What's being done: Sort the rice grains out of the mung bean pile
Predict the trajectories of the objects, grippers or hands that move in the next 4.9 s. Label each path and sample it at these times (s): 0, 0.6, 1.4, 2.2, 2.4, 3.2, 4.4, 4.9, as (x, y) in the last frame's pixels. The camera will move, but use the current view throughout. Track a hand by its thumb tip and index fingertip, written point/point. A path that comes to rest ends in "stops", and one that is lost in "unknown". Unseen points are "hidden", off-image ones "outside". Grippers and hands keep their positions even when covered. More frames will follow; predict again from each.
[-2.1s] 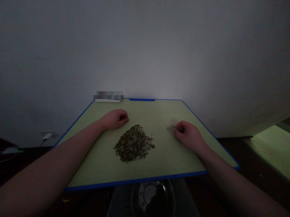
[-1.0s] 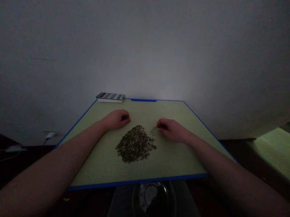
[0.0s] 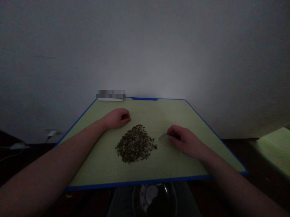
clear plastic protractor: (165, 139) (165, 140) (160, 140) (165, 137) (167, 137) (176, 130) (158, 133) (166, 141)
right hand: (171, 138)/(169, 139) (170, 137)/(168, 137) (165, 139)/(163, 139) (170, 137)/(168, 136) (172, 135)/(171, 136) (179, 128)/(180, 129) (162, 132)/(159, 131) (171, 141)/(170, 139)

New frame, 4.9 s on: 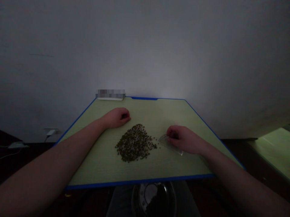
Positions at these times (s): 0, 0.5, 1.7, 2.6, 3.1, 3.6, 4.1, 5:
clear plastic protractor: (166, 140) (163, 139) (161, 139) (162, 137) (163, 136) (171, 131) (165, 131) (165, 134)
right hand: (170, 140)/(169, 139) (168, 140)/(168, 139) (167, 137)/(164, 136) (168, 137)/(165, 136) (168, 136)/(167, 135) (174, 128)/(173, 127) (169, 131)/(167, 130) (169, 132)/(168, 131)

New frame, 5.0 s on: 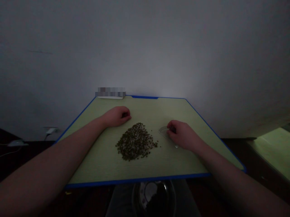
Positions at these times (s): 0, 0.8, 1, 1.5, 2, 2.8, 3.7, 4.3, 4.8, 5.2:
clear plastic protractor: (165, 133) (165, 131) (171, 126) (155, 124) (159, 135) (161, 140) (179, 136) (168, 138) (164, 146) (166, 143)
right hand: (170, 131)/(168, 130) (167, 127)/(167, 127) (174, 124)/(174, 124) (160, 123)/(154, 121) (165, 134)/(158, 132) (167, 138)/(159, 136) (187, 137)/(183, 130) (173, 139)/(167, 136) (171, 146)/(164, 144) (173, 143)/(166, 141)

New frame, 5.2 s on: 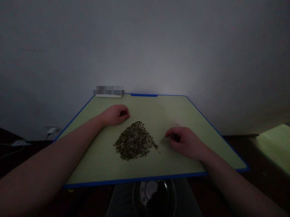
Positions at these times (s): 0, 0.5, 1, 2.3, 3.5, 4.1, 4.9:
clear plastic protractor: (165, 142) (160, 142) (159, 144) (154, 152) (149, 164) (166, 152) (160, 151)
small cluster of mung beans: (156, 146) (156, 148) (156, 150) (154, 158) hidden hidden hidden
right hand: (173, 142)/(165, 139) (167, 142)/(159, 140) (166, 144)/(158, 142) (161, 149)/(150, 148) (158, 161)/(147, 161) (172, 153)/(165, 145) (166, 154)/(160, 146)

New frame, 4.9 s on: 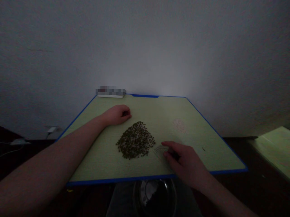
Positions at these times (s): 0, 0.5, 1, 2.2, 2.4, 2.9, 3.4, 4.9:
clear plastic protractor: (161, 151) (171, 146) (171, 145) (170, 144) (167, 146) (172, 142) (169, 144) (162, 134)
right hand: (167, 153)/(161, 146) (174, 143)/(170, 137) (173, 141)/(169, 135) (172, 139)/(169, 135) (170, 143)/(167, 138) (175, 140)/(172, 135) (171, 140)/(168, 135) (167, 132)/(161, 128)

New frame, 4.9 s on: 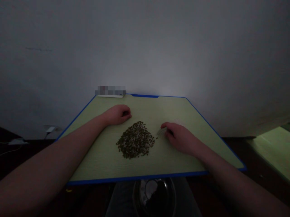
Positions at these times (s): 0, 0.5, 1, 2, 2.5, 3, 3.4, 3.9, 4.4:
clear plastic protractor: (162, 133) (160, 136) (161, 139) (159, 159) (161, 167) (162, 146) (163, 141) (162, 148) (165, 153)
few mung beans: hidden (157, 141) (158, 145) (159, 167) hidden hidden hidden hidden hidden
right hand: (167, 132)/(161, 128) (166, 133)/(158, 132) (168, 136)/(159, 136) (166, 155)/(156, 155) (169, 165)/(159, 164) (168, 146)/(162, 139) (168, 141)/(163, 135) (168, 147)/(162, 142) (172, 153)/(165, 148)

